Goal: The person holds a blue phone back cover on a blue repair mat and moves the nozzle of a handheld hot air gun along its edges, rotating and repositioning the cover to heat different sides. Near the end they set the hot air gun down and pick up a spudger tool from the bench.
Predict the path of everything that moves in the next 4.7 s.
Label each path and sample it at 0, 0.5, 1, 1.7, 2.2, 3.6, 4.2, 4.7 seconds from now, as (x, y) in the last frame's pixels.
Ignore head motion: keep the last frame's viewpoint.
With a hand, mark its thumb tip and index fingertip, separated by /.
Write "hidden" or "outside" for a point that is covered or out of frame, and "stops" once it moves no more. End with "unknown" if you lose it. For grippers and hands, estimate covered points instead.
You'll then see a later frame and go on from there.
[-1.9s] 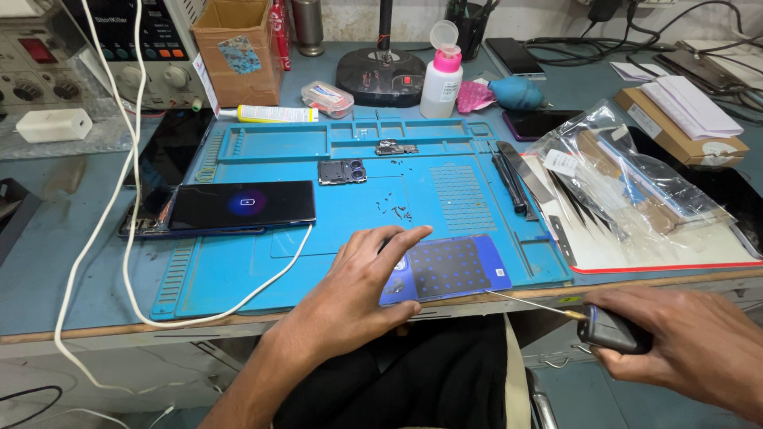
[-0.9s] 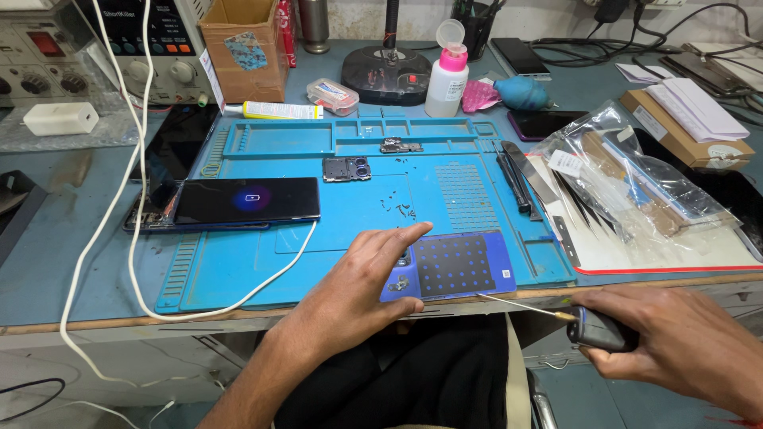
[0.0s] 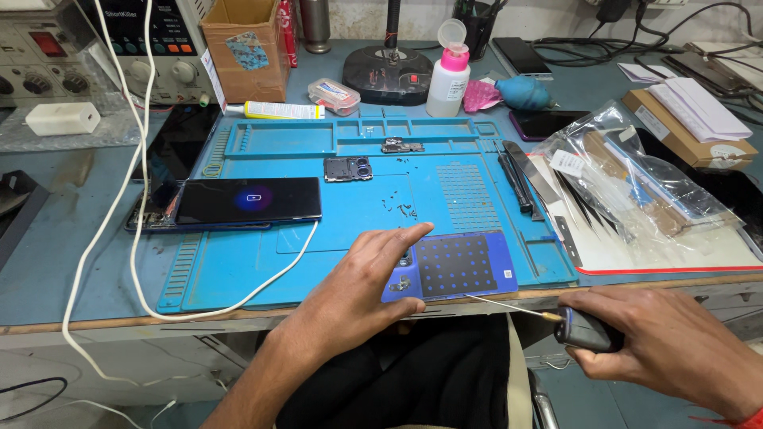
blue phone back cover: (447, 266) (448, 266) (447, 265) (447, 266) (448, 266) (458, 260) (460, 256) (460, 254)
black handheld tool with thin metal rod: (588, 331) (580, 332) (573, 333) (565, 334) (556, 337) (574, 334) stops
right hand: (580, 356)/(568, 302) (569, 358)/(560, 302) (558, 359)/(546, 300) (555, 360)/(543, 305) (544, 362)/(537, 305) (558, 357)/(552, 303) (558, 354)/(558, 309) (566, 356)/(571, 313)

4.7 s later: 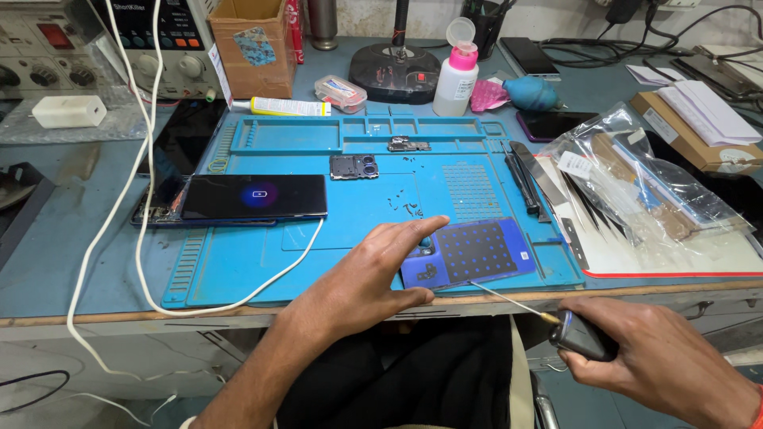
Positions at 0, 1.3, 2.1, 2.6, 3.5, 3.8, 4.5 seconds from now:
black handheld tool with thin metal rod: (582, 337) (579, 352) (575, 352) (578, 351) (573, 354) stops
left hand: (431, 303)/(444, 217) (448, 309)/(436, 236) (458, 304)/(435, 243) (463, 300)/(433, 255) (467, 299)/(433, 262) stops
right hand: (569, 358)/(574, 316) (559, 371)/(572, 321) (553, 370)/(568, 322) (560, 370)/(572, 322) (550, 372)/(564, 326) stops

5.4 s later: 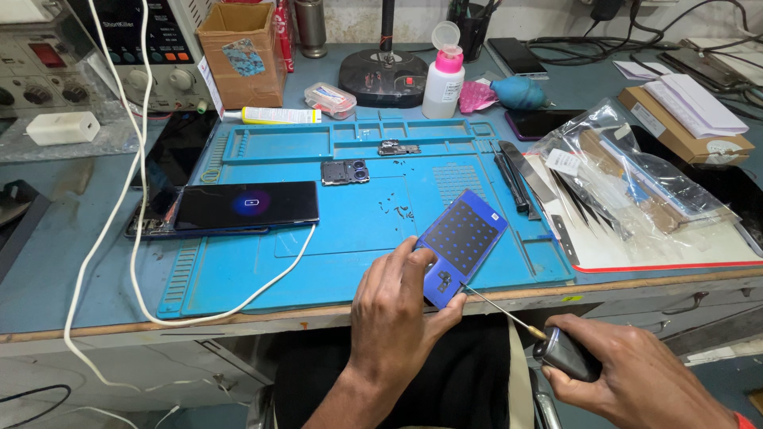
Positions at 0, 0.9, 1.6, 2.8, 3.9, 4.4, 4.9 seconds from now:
black handheld tool with thin metal rod: (566, 355) (558, 365) (563, 374) (581, 358) (583, 361) (574, 369) (572, 374)
left hand: (462, 302)/(428, 256) (453, 324)/(435, 270) (440, 323)/(441, 316) (416, 234)/(407, 232) (449, 331)/(456, 224) (450, 330)/(453, 223) (452, 328)/(451, 221)
right hand: (547, 375)/(557, 329) (537, 383)/(544, 340) (551, 403)/(540, 343) (561, 377)/(569, 331) (570, 381)/(579, 327) (558, 389)/(559, 334) (554, 396)/(550, 341)

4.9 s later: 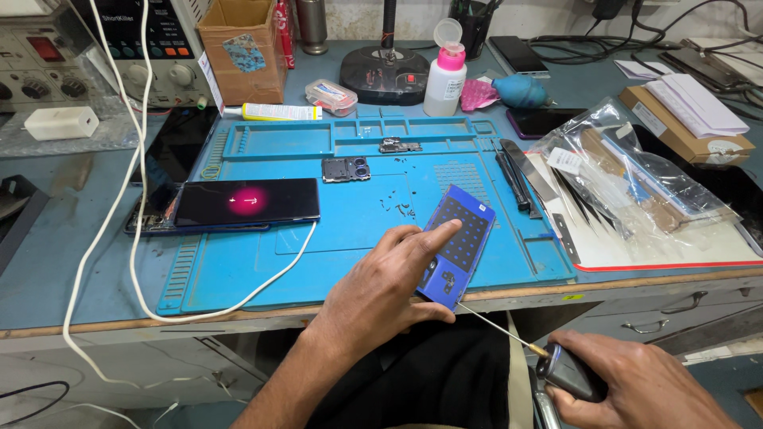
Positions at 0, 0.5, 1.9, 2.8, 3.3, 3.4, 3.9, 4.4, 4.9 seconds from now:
black handheld tool with thin metal rod: (571, 373) (571, 372) (572, 364) (567, 361) (568, 360) (570, 359) (577, 354) (583, 359) (579, 364)
left hand: (453, 327)/(452, 220) (455, 329)/(451, 219) (456, 327)/(452, 220) (452, 326)/(455, 229) (446, 305)/(448, 301) (447, 301)/(447, 295) (415, 230)/(404, 229) (445, 325)/(447, 236) (450, 325)/(450, 224)
right hand: (553, 395)/(550, 340) (554, 394)/(553, 343) (558, 384)/(561, 333) (549, 382)/(555, 334) (549, 384)/(548, 326) (551, 382)/(550, 324) (555, 372)/(568, 325) (566, 379)/(569, 323) (559, 386)/(562, 326)

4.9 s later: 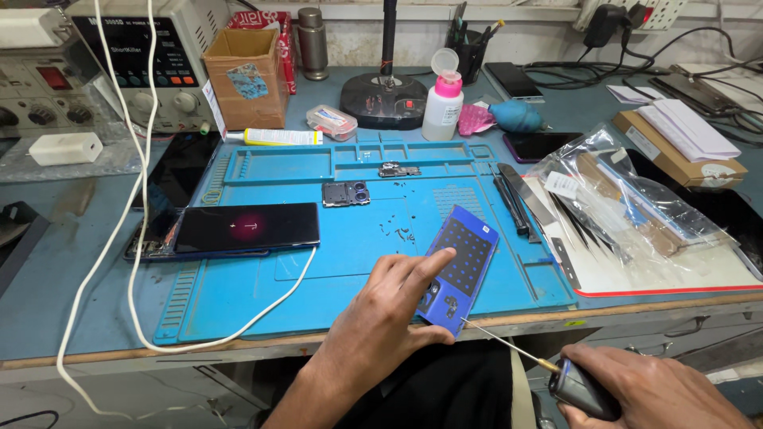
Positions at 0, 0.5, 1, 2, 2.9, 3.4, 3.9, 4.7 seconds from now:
right hand: (563, 412)/(565, 349) (574, 413)/(574, 349) (568, 412)/(568, 357) (555, 426)/(553, 361) (571, 419)/(569, 366) (563, 415)/(569, 370) (563, 417)/(558, 363) (565, 411)/(563, 355)

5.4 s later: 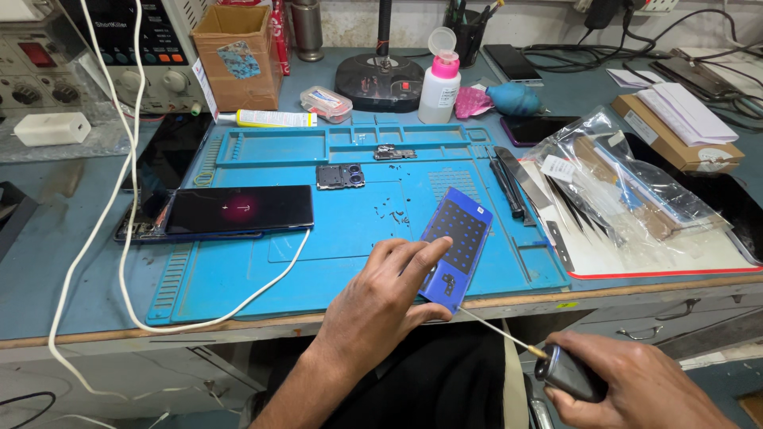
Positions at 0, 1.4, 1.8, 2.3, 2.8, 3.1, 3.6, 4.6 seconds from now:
black handheld tool with thin metal rod: (570, 374) (577, 375) (586, 373) (583, 375) (577, 378) (576, 372) (578, 371) (575, 381)
left hand: (449, 320)/(446, 238) (429, 238)/(423, 193) (469, 279)/(477, 253) (435, 277)/(437, 271) (453, 310)/(451, 306) (453, 300)/(447, 295) (410, 230)/(398, 232) (457, 285)/(451, 207)

